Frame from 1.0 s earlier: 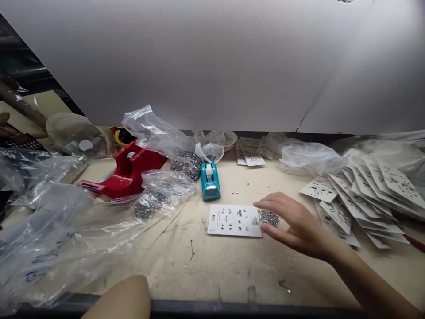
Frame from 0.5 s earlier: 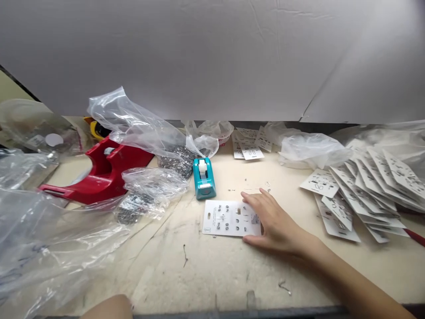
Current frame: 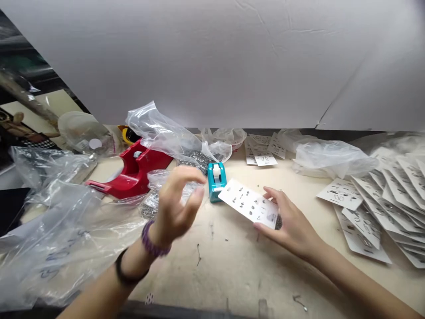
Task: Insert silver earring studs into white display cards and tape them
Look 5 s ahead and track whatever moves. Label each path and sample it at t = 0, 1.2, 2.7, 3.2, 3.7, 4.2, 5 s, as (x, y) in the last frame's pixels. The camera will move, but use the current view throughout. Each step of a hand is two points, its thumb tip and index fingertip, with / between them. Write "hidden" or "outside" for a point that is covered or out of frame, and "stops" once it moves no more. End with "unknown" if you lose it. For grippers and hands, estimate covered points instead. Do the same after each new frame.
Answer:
white earring display card: (249, 203) (235, 231) (235, 231) (234, 233) (259, 173) (253, 189) (260, 196)
right hand: (258, 223)/(264, 190) (216, 188)/(219, 193) (219, 201)/(225, 210) (249, 251)/(234, 202) (256, 193)/(289, 160) (265, 201)/(280, 170) (272, 201)/(268, 197)

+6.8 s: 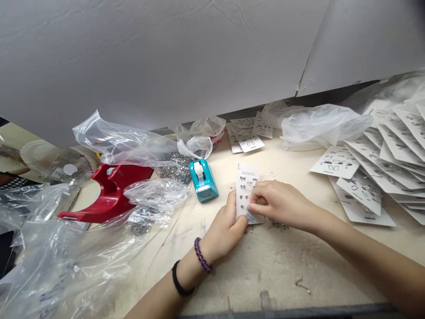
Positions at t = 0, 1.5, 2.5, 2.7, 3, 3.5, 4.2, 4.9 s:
white earring display card: (249, 193) (236, 184) (235, 187) (233, 187) (232, 187) (238, 188) (253, 210) (250, 212)
left hand: (243, 216)/(248, 197) (238, 195)/(233, 187) (247, 202)/(245, 190) (246, 201)/(242, 188) (243, 198)/(240, 187) (242, 199)/(242, 186) (250, 219)/(252, 204) (244, 223)/(250, 211)
right hand: (251, 204)/(257, 210) (246, 208)/(261, 220) (248, 209)/(264, 221) (246, 210)/(262, 221) (244, 208)/(258, 218) (251, 194)/(252, 193) (255, 178)/(249, 170) (251, 200)/(253, 196)

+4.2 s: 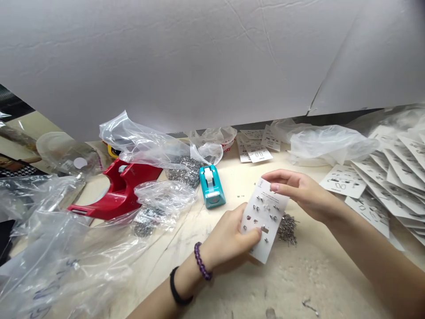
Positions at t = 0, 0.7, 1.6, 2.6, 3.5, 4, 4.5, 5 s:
white earring display card: (260, 155) (260, 155) (260, 155) (260, 155) (259, 140) (242, 167) (183, 148) (185, 150)
left hand: (260, 228)/(261, 213) (252, 231)/(259, 220) (251, 222)/(258, 215) (251, 203)/(256, 203) (252, 207)/(256, 208) (219, 180)/(225, 176) (160, 167)/(172, 172) (167, 167)/(173, 178)
right hand: (268, 188)/(261, 179) (263, 209)/(263, 205) (285, 180)/(264, 176) unknown

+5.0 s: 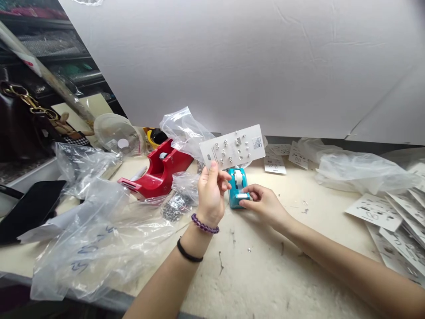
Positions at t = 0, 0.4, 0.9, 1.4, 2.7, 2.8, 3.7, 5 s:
white earring display card: (232, 149) (234, 151) (237, 152) (240, 153) (253, 159) (262, 166) (289, 227) (284, 240)
small teal tape dispenser: (238, 188) (238, 189) (238, 189) (239, 190) (256, 184) stops
left hand: (216, 160)/(218, 172) (218, 162)/(220, 173) (221, 163)/(222, 174) (224, 164)/(224, 174) (236, 170)/(233, 180) (243, 173)/(241, 185) (276, 200)/(278, 192) (290, 223)/(283, 220)
right hand: (240, 201)/(241, 194) (242, 201)/(242, 195) (241, 209)/(242, 202) (242, 202)/(242, 211) (288, 195)/(287, 184) (302, 184)/(307, 167) (306, 204)/(300, 183) (290, 217)/(292, 223)

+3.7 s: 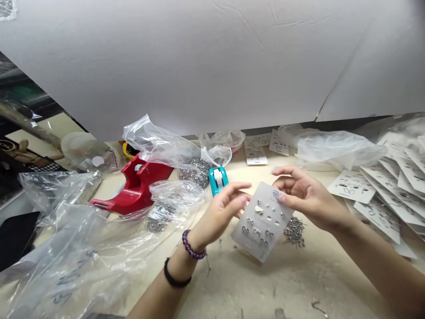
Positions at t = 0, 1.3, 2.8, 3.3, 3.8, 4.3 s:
white earring display card: (263, 222) (263, 233) (261, 231) (260, 224) (263, 222) (271, 243)
left hand: (246, 198)/(251, 188) (266, 216)/(261, 214) (261, 223)/(265, 216) (258, 214)/(259, 203) (250, 200)/(249, 191) (263, 226)/(259, 204)
right hand: (275, 196)/(271, 174) (266, 210)/(270, 214) (264, 212)/(273, 216) (264, 206)/(275, 205) (267, 193)/(270, 201) (263, 205)/(264, 216)

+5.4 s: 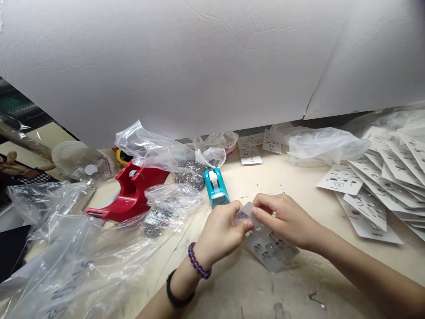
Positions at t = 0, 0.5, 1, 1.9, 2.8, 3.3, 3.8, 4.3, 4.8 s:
white earring display card: (266, 237) (271, 248) (238, 188) (188, 156) (197, 160) (199, 162) (198, 162) stops
small teal tape dispenser: (216, 188) (216, 188) (216, 188) (211, 193) (209, 195) (214, 195) stops
left hand: (252, 223)/(247, 224) (260, 233)/(249, 230) (226, 186)/(225, 184) (179, 176)/(175, 176) (190, 176)/(189, 175) (190, 176)/(189, 177) (189, 176)/(189, 175) stops
right hand: (253, 210)/(256, 219) (253, 210)/(253, 220) (298, 164)/(286, 165) (212, 199)/(216, 194) (216, 195)/(220, 194) (222, 200)/(219, 192) (216, 188)/(219, 189) stops

